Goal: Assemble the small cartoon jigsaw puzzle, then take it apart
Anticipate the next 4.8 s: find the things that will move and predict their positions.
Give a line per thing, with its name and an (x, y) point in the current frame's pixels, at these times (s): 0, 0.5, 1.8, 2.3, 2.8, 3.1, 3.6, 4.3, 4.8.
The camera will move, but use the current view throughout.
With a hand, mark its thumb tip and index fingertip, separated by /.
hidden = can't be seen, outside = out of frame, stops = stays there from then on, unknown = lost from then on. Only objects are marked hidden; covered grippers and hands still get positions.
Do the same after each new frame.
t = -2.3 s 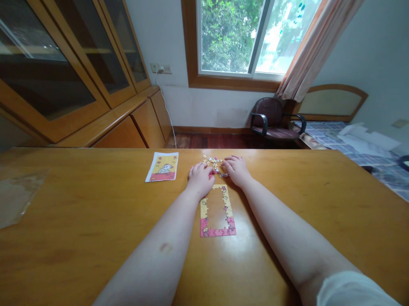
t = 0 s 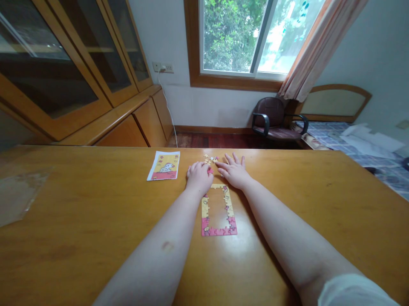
group of yellow puzzle pieces: (212, 160) (213, 160) (229, 162) (231, 161) (226, 160) (212, 160) (210, 161) hidden hidden
left hand: (209, 173)/(211, 170) (209, 173)/(210, 170) (209, 173)/(210, 169) (209, 172)/(210, 169) (209, 173)/(210, 169) (209, 172)/(209, 168) (207, 172)/(208, 166) (204, 169)/(206, 163) (191, 163)/(191, 156)
right hand: (218, 169)/(216, 163) (218, 169)/(217, 163) (241, 151)/(236, 165) (246, 151)/(242, 164) (231, 158)/(228, 160) (218, 166)/(218, 158) (215, 165)/(213, 160) (217, 163)/(214, 164) (214, 166)/(213, 160)

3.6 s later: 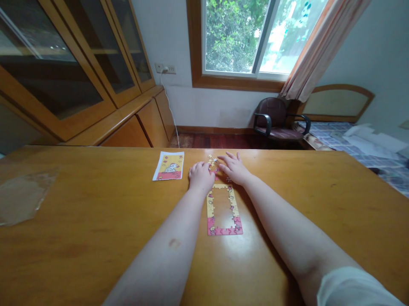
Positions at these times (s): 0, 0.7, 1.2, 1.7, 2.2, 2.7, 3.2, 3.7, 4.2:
group of yellow puzzle pieces: (214, 162) hidden hidden hidden hidden (228, 159) (229, 160) (232, 159) (226, 159)
left hand: (211, 172)/(211, 166) (208, 169)/(210, 164) (195, 163)/(196, 156) (198, 164)/(199, 156) (200, 164)/(201, 157) stops
right hand: (219, 165)/(217, 160) (221, 163)/(218, 164) (218, 166)/(216, 160) (215, 162)/(216, 161) (223, 156)/(219, 158) (234, 162)/(228, 162) (239, 162)/(232, 169) (235, 164)/(240, 153) (224, 164)/(223, 152)

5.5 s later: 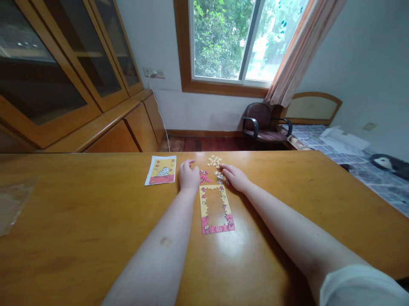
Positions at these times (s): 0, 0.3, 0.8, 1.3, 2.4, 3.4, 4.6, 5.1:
group of white patterned puzzle pieces: (221, 177) (222, 176) (224, 179) hidden (236, 173) stops
group of pink puzzle pieces: (204, 177) (204, 177) (204, 177) (204, 177) (204, 177) (203, 180) (196, 187) (197, 203)
left hand: (194, 168)/(195, 162) (194, 168)/(195, 162) (194, 168)/(195, 162) (194, 168)/(195, 163) (196, 183)/(196, 173) (200, 184)/(202, 173) (196, 192)/(194, 178) (197, 215)/(197, 194)
right hand: (222, 170)/(217, 167) (225, 167)/(219, 162) (219, 185)/(213, 175) (227, 181)/(223, 169) (249, 171)/(243, 167) (248, 170)/(240, 169) (243, 171)/(236, 170) (215, 203)/(212, 186)

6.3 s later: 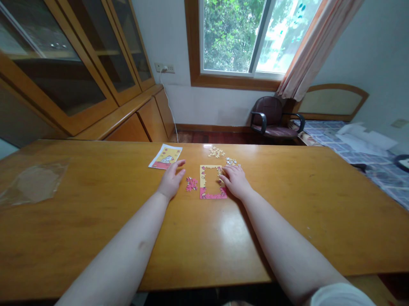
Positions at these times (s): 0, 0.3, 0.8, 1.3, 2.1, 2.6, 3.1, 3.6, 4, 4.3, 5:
left hand: (185, 170)/(186, 161) (184, 178)/(185, 176) (188, 181)/(194, 180) (189, 190)/(191, 190) (186, 192)/(186, 192) (185, 187)/(188, 187) (186, 187)/(187, 187) (190, 187)/(186, 186) (188, 189)/(187, 189) (184, 191)/(184, 191) (186, 190)/(188, 184)

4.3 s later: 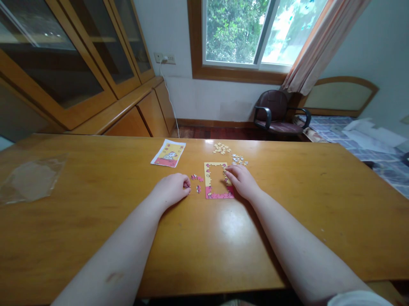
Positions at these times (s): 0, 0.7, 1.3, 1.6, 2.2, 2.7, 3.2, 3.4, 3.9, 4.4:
left hand: (188, 189)/(189, 189) (190, 188)/(193, 182) (208, 188)/(202, 183) (210, 191)/(205, 186) (186, 194)/(183, 188) (201, 191)/(205, 187) (209, 196)/(211, 191) (208, 195)/(210, 189) (204, 193)/(208, 185) (200, 191)/(198, 188)
right hand: (226, 173)/(224, 172) (226, 173)/(224, 172) (211, 193)/(210, 185) (210, 194)/(208, 189) (215, 189)/(217, 187) (215, 189)/(216, 187) unknown

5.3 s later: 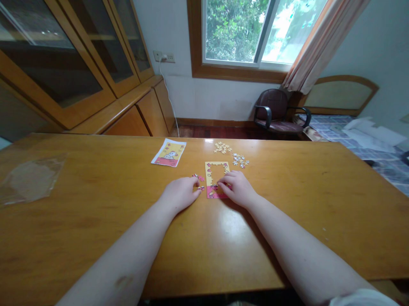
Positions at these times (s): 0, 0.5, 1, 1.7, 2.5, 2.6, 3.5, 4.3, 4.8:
left hand: (201, 189)/(198, 188) (198, 192)/(198, 192) (199, 191)/(200, 192) (210, 188)/(211, 183) (209, 194)/(211, 187) (209, 194)/(212, 187) (191, 177)/(193, 173) (193, 180)/(194, 179) (201, 179)/(201, 176)
right hand: (219, 184)/(219, 187) (219, 184)/(218, 187) (218, 186)/(217, 187) (216, 192)/(215, 187) (223, 189)/(222, 187) (223, 189)/(222, 187) (223, 185)/(221, 187) (225, 179)/(223, 183) (222, 182)/(221, 184)

